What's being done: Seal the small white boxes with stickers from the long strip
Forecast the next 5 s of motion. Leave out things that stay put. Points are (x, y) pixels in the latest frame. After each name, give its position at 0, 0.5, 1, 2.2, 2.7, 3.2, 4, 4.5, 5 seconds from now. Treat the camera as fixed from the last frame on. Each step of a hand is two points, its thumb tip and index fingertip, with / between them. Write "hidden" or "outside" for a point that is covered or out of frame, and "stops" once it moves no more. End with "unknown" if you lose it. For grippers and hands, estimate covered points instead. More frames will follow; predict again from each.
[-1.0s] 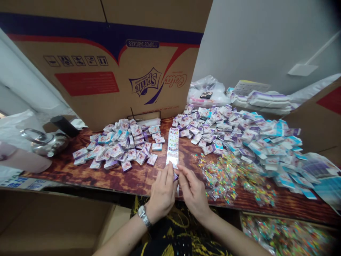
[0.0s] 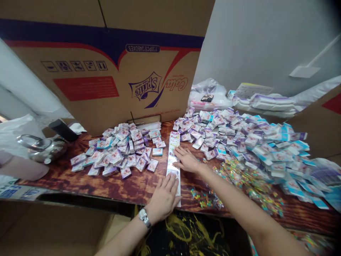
long nail sticker strip: (173, 166) (174, 168) hidden (171, 215) (179, 189) (196, 177) (238, 170) (201, 162) (196, 166)
small white and purple box: hidden hidden hidden hidden hidden hidden (186, 172) (175, 185) (171, 181)
left hand: (181, 197)/(180, 180) (180, 196)/(180, 180) (164, 168)/(178, 172) (172, 181)/(176, 182) (176, 186)/(176, 176) (177, 182)/(176, 177) (189, 177)/(192, 169) (182, 189)/(179, 173) (174, 188)/(172, 174)
right hand: (174, 165)/(172, 151) (174, 160)/(171, 157) (186, 202)/(172, 200) (179, 193)/(171, 191) (176, 182)/(175, 180) (181, 177)/(180, 179) (195, 176)/(192, 176) (196, 162)/(198, 161) (189, 165)/(188, 158)

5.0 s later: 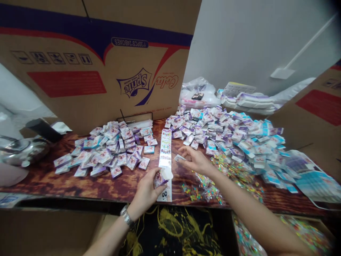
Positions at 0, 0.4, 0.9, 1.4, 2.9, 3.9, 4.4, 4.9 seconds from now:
long nail sticker strip: (180, 159) (168, 174) hidden hidden hidden hidden hidden hidden
small white and purple box: (161, 177) (161, 179) (161, 179) (161, 180) (168, 174) (165, 178) (166, 176) hidden
left hand: (164, 184)/(162, 170) (163, 185)/(163, 171) (160, 185)/(163, 170) (159, 185)/(163, 170) (162, 186)/(169, 171) (162, 184)/(165, 169) (162, 183)/(162, 167) (133, 154)/(129, 140)
right hand: (179, 160)/(178, 154) (174, 175)/(169, 179) (171, 182)/(165, 180) (171, 175)/(166, 174) (170, 178)/(168, 168) (168, 177)/(166, 174) (171, 179)/(164, 170) (173, 162)/(170, 153)

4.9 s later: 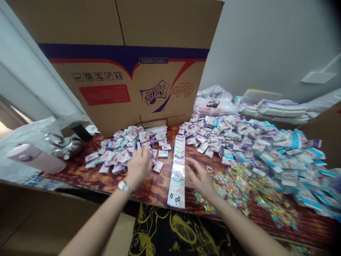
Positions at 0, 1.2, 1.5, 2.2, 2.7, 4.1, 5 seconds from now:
long nail sticker strip: (178, 169) (170, 190) (180, 181) (178, 180) (184, 176) (184, 128) (204, 135)
left hand: (150, 156)/(148, 143) (169, 167)/(177, 171) (176, 180)/(184, 184) (176, 175)/(181, 175) (181, 185)/(181, 177) (186, 183)/(188, 183) (186, 187)/(189, 182)
right hand: (188, 167)/(185, 158) (184, 210)/(173, 207) (189, 171)/(181, 166) (184, 190)/(176, 185) (182, 181)/(181, 176) (184, 129)/(184, 129) (203, 136)/(201, 138)

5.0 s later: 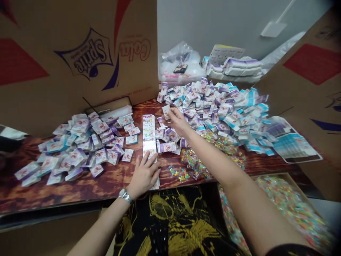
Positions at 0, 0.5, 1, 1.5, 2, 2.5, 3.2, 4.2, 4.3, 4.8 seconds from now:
long nail sticker strip: (166, 112) (178, 177) (178, 164) (183, 160) (181, 170) (174, 171) (157, 175) hidden hidden hidden
small white and purple box: hidden hidden (153, 154) (132, 166) (143, 172) (150, 178) (148, 180) (154, 175) stops
clear packet of colorful pieces: hidden hidden hidden hidden hidden (181, 184) (163, 170) (157, 171) (156, 172) hidden
left hand: (158, 170)/(162, 164) (170, 150)/(176, 142) (161, 156)/(153, 145) (127, 168)/(133, 161) (139, 176)/(146, 171) (153, 185)/(150, 169) (150, 186)/(151, 170) (154, 181)/(153, 166) stops
right hand: (167, 113)/(167, 115) (181, 173)/(180, 175) (182, 163)/(181, 164) (185, 161)/(183, 158) (180, 169)/(183, 170) (178, 169)/(175, 167) (168, 179)/(161, 178) (160, 170)/(162, 167) (159, 172)/(159, 169) (160, 178)/(156, 172)

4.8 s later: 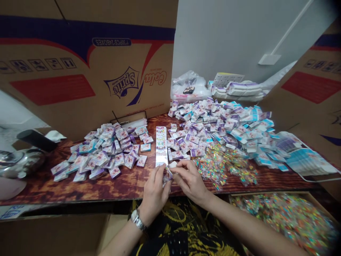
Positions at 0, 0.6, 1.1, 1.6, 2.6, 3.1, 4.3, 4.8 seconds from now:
small white and purple box: (168, 174) (166, 175) (159, 173) (156, 172) hidden hidden hidden hidden
long nail sticker strip: (161, 155) (161, 155) (161, 155) (161, 155) (161, 155) (161, 155) (154, 186) (161, 169)
left hand: (167, 179)/(167, 164) (166, 182)/(168, 169) (159, 179)/(161, 168) (157, 179)/(152, 162) (130, 136)/(120, 120) (166, 182)/(167, 172) (150, 161)/(159, 163) (165, 179)/(167, 183)
right hand: (175, 175)/(171, 170) (171, 175)/(167, 169) (163, 171)/(159, 169) (160, 171)/(154, 169) (169, 151)/(166, 139) (161, 156)/(159, 147) (165, 200)/(156, 200) (165, 159)/(159, 155)

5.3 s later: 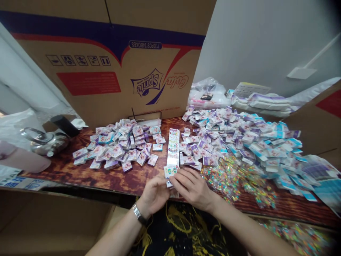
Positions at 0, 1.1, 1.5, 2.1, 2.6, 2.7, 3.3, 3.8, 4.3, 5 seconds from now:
long nail sticker strip: (170, 176) (210, 157) (208, 168) (204, 197) (208, 182) (206, 179) hidden hidden hidden hidden
clear packet of colorful pieces: hidden (209, 195) (209, 195) (207, 186) (205, 179) (205, 175) hidden hidden hidden hidden
left hand: (170, 177)/(175, 174) (184, 183)/(184, 175) (196, 187)/(193, 165) (183, 190)/(184, 172) (180, 192)/(180, 172) (179, 192)/(180, 174) (176, 193)/(180, 177) (172, 189)/(179, 174) (173, 186)/(179, 172) (176, 187)/(182, 173)
right hand: (178, 188)/(169, 183) (207, 164)/(208, 167) (210, 168)/(209, 171) (205, 198)/(204, 195) (209, 187)/(209, 185) (208, 183)/(205, 176) (189, 196)/(180, 198) (183, 180)/(181, 178) (179, 177)/(181, 173) (185, 183)/(181, 181)

